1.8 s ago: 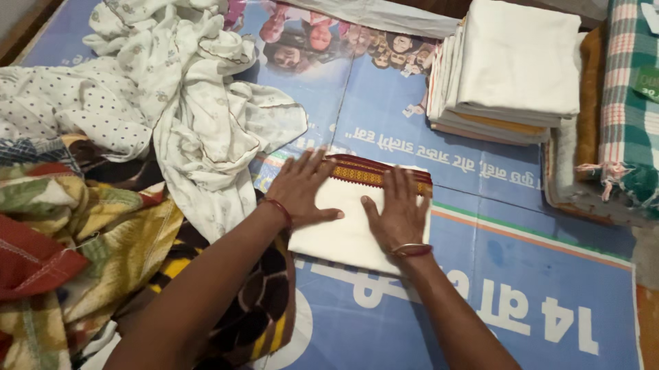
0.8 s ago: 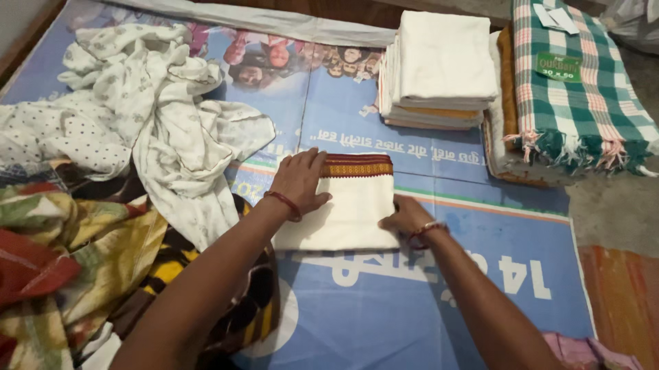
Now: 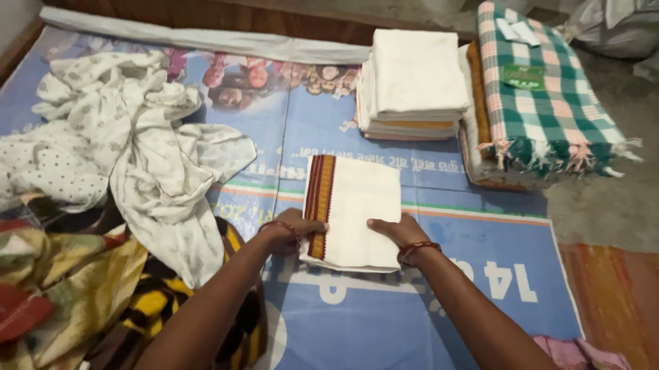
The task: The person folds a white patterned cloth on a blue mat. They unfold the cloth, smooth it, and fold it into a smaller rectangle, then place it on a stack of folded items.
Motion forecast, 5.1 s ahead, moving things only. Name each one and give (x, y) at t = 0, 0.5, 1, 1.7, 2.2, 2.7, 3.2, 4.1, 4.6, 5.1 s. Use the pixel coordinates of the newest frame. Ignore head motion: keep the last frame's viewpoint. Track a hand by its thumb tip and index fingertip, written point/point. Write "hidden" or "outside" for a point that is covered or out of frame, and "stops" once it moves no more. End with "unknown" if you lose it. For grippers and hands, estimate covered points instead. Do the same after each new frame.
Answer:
folded white cloth with red and gold border: (352, 213) (362, 202) (429, 65) (421, 86) (421, 69) (414, 77) stops
sheer white cloth with grey leaf pattern: (152, 154) (152, 154) (152, 154) (152, 154) (152, 154) (152, 154) (152, 154) (142, 160) (161, 156) (217, 136)
left hand: (327, 230)/(315, 235) (333, 213)/(331, 197) (397, 96)/(380, 85) (387, 111)/(374, 85) (366, 97)/(344, 70) (219, 56)/(241, 42) outside/(13, 193) (54, 200)/(71, 180) (136, 191)/(140, 179) (257, 200)/(249, 173)
right hand: (367, 226)/(374, 227) (393, 222)/(390, 203) (460, 96)/(474, 80) (451, 105)/(475, 89) (454, 103)/(485, 78) (401, 45)/(403, 28) (250, 172)/(244, 158) (217, 157)/(216, 156) (297, 119)/(294, 118) (437, 59)/(435, 59)

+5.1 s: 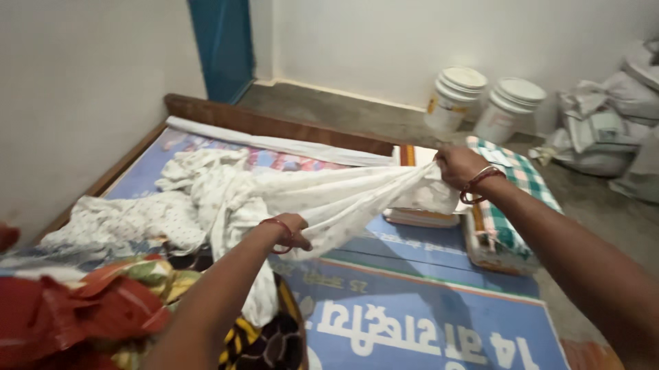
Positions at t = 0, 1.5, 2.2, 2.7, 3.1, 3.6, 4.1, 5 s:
sheer white cloth with grey leaf pattern: (293, 200) (368, 271) (390, 245) (392, 227) (397, 232) (380, 220) (367, 204) (356, 208)
left hand: (310, 250)/(303, 231) (396, 255)/(382, 230) (346, 183)/(337, 171) (394, 128)/(413, 114) (434, 158)/(419, 152) (374, 147)/(361, 143) (334, 115)/(331, 132) (366, 94)/(364, 108)
right hand: (440, 162)/(439, 162) (430, 245)/(423, 227) (494, 187)/(497, 185) (442, 155)/(435, 146) (437, 148)/(433, 148) (437, 197)/(442, 193) (488, 191)/(483, 180) (443, 144)/(431, 138)

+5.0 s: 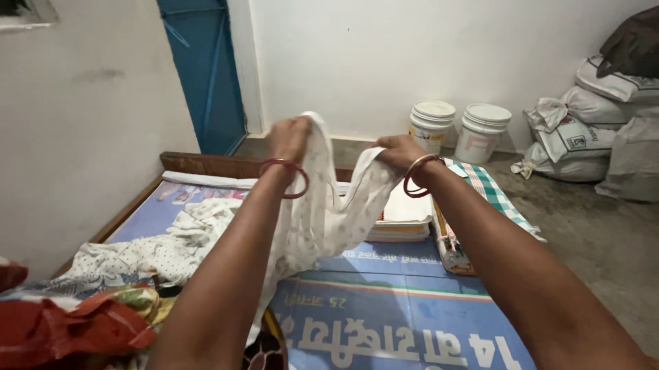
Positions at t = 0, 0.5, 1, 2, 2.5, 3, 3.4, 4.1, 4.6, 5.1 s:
sheer white cloth with grey leaf pattern: (314, 216) (325, 216) (337, 208) (372, 169) (377, 205) (353, 203) (354, 202) (366, 197) (370, 192) (360, 232)
left hand: (304, 120)/(307, 131) (363, 164)/(348, 156) (336, 120)/(336, 128) (366, 123)/(359, 135) (424, 139)/(426, 131) (385, 136)/(376, 117) (345, 174)/(345, 172) (378, 121)/(368, 108) (305, 105)/(303, 109) (378, 125)/(376, 118)
right hand: (379, 154)/(372, 151) (364, 139)/(366, 140) (376, 188)/(379, 180) (560, 81)/(556, 72) (418, 121)/(410, 135) (393, 141)/(399, 147) (445, 109)/(454, 116) (547, 47)/(545, 51) (499, 61)/(497, 71) (387, 138)/(385, 125)

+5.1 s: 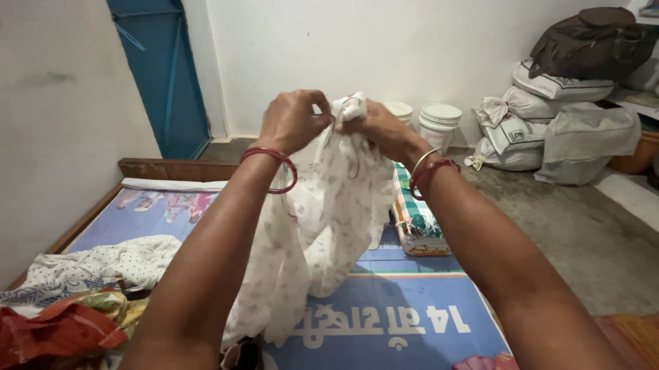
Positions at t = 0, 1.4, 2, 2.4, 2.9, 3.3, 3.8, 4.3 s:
sheer white cloth with grey leaf pattern: (319, 216) (323, 180) (319, 212) (315, 221) (326, 203) (326, 195) (326, 189) (331, 180)
left hand: (329, 117)/(327, 111) (244, 117)/(246, 114) (322, 133)/(318, 127) (327, 137)/(319, 134) (316, 120)/(308, 123) (328, 115)/(323, 118) (286, 137)/(283, 135) (241, 133)/(239, 135)
right hand: (338, 129)/(336, 117) (424, 68)/(425, 71) (344, 135)/(339, 127) (333, 148)/(331, 146) (352, 114)/(351, 118) (367, 99)/(366, 106) (373, 91)/(371, 94) (424, 67)/(422, 66)

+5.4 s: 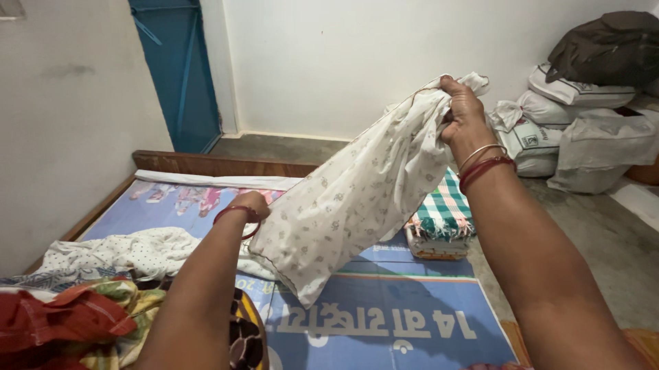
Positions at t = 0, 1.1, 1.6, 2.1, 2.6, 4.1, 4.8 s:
sheer white cloth with grey leaf pattern: (350, 195) (307, 235) (312, 236) (314, 232) (309, 227) (319, 223) (328, 215)
left hand: (263, 212)/(261, 213) (296, 167)/(307, 156) (335, 159)/(328, 157) (343, 152)/(338, 157) (332, 144)/(326, 151) (359, 148)/(349, 157) (339, 178)/(332, 178)
right hand: (442, 78)/(439, 80) (324, 149)/(318, 141) (346, 149)/(343, 149) (343, 139)/(337, 143) (341, 147)/(340, 148) (369, 129)/(368, 131) (416, 113)/(414, 117)

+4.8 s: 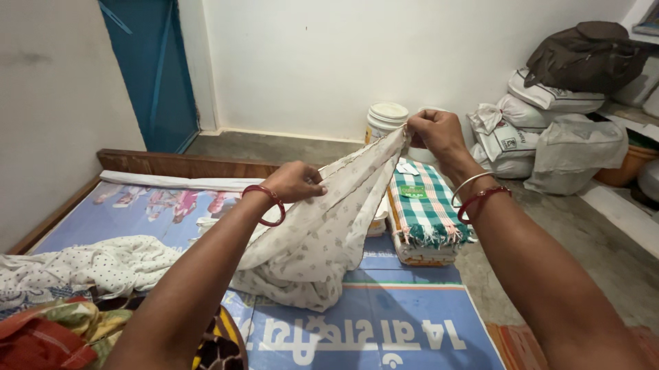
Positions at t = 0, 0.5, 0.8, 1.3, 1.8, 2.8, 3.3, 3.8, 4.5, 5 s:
sheer white cloth with grey leaf pattern: (314, 231) (312, 229) (316, 225) (315, 227) (312, 227) (322, 247) (325, 242) (320, 215) (312, 212) (309, 232)
left hand: (326, 191)/(318, 189) (305, 193)/(300, 186) (304, 183)/(299, 181) (308, 174)/(292, 166) (297, 172)/(296, 180) (336, 246)/(335, 235) (320, 246)/(313, 241) (269, 167)/(257, 150) (273, 130)/(270, 130) (327, 150)/(327, 146)
right hand: (409, 122)/(407, 126) (417, 121)/(415, 126) (423, 130)/(418, 122) (422, 131)/(417, 121) (421, 130)/(417, 120) (422, 120)/(421, 108) (426, 120)/(423, 109) (438, 128)/(437, 117) (421, 120)/(417, 115) (343, 132)/(339, 145)

